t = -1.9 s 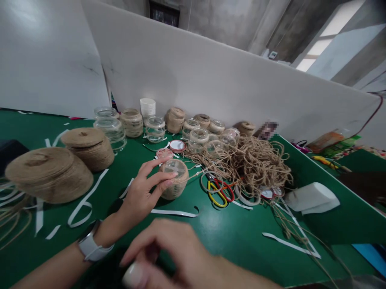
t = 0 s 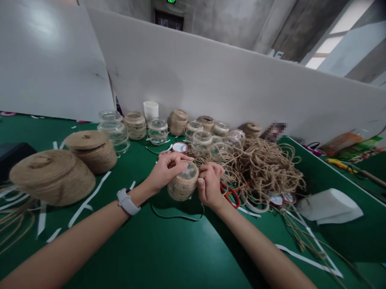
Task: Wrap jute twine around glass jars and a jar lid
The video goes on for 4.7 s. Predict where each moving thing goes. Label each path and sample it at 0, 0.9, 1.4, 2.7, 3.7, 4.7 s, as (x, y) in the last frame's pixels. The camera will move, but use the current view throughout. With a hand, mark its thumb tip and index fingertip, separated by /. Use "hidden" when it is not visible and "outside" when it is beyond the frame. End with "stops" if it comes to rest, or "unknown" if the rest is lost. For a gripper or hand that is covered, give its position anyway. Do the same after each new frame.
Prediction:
twine-wrapped glass jar: (183, 181) (181, 183) (184, 177) (175, 182) (177, 182) (178, 183)
jute twine strand: (200, 173) (199, 175) (200, 172) (196, 180) (194, 182) (195, 185)
left hand: (189, 165)/(177, 172) (184, 172)/(191, 167) (202, 176)/(198, 163) (177, 190)/(196, 173) (180, 184)/(194, 170) (179, 185)/(200, 172)

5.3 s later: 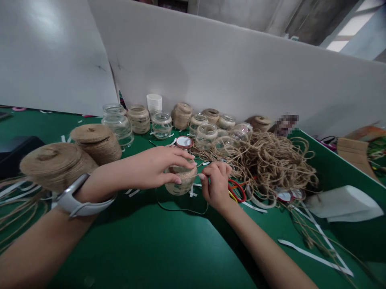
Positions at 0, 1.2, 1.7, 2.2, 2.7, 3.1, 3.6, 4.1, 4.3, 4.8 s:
twine-wrapped glass jar: (180, 177) (182, 171) (182, 171) (182, 170) (184, 171) (184, 170) (183, 174) (186, 175) stops
left hand: (181, 179)/(196, 170) (190, 180)/(194, 167) unknown

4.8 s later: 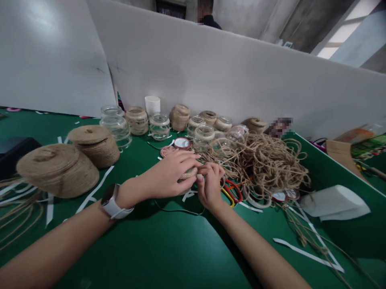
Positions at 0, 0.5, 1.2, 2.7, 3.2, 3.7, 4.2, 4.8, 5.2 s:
twine-wrapped glass jar: (186, 174) (184, 176) (180, 178) (176, 177) (177, 175) (179, 176) (179, 177) (181, 174) (182, 175)
left hand: (196, 179)/(201, 170) (194, 188)/(206, 165) (192, 184)/(207, 167) (178, 180)/(190, 155) (186, 178)/(192, 147) (185, 179)/(193, 155) (191, 179)/(199, 159) (190, 178)/(197, 148) (191, 182)/(199, 153)

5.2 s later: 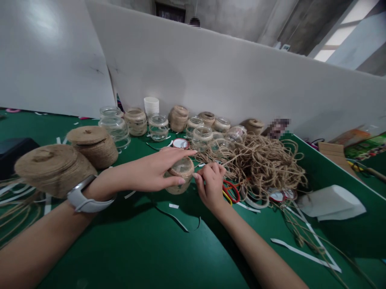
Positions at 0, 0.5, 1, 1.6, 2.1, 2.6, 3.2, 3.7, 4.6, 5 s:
twine-wrapped glass jar: (179, 175) (180, 175) (181, 173) (183, 173) (184, 177) (183, 176) (182, 176) (182, 178) (182, 182) (181, 178)
left hand: (188, 182)/(197, 153) (187, 178)/(198, 156) (190, 177)/(196, 150) (194, 177)/(196, 149) (188, 180)/(199, 158) (191, 182)/(200, 157) (192, 183)/(197, 154) (190, 187)/(200, 161) (191, 189)/(201, 174) (186, 184)/(199, 174)

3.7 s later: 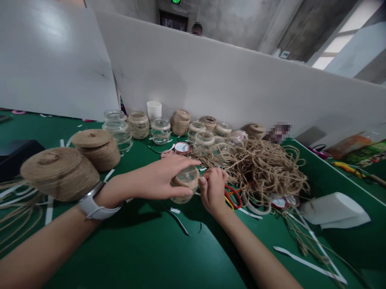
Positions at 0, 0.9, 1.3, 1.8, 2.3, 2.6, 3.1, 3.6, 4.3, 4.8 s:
left hand: (193, 192)/(202, 166) (194, 194)/(204, 179) (189, 189)/(202, 179) (191, 191)/(202, 169) (183, 186)/(201, 174) (188, 189)/(199, 178) (189, 183)/(204, 172) (187, 187)/(198, 180) (190, 187)/(198, 171) (188, 188)/(200, 179)
right hand: (203, 177)/(200, 182) (204, 178)/(201, 183) (202, 179)/(199, 184) (202, 179)/(200, 184) (199, 183)/(199, 187) (198, 184)/(198, 188) (200, 180)/(198, 183) stops

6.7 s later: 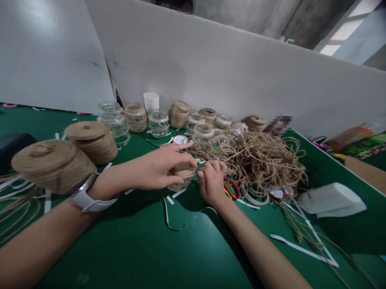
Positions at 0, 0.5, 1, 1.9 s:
left hand: (184, 178)/(197, 171) (187, 186)/(205, 165) (187, 180)/(200, 167) (190, 175)/(202, 168)

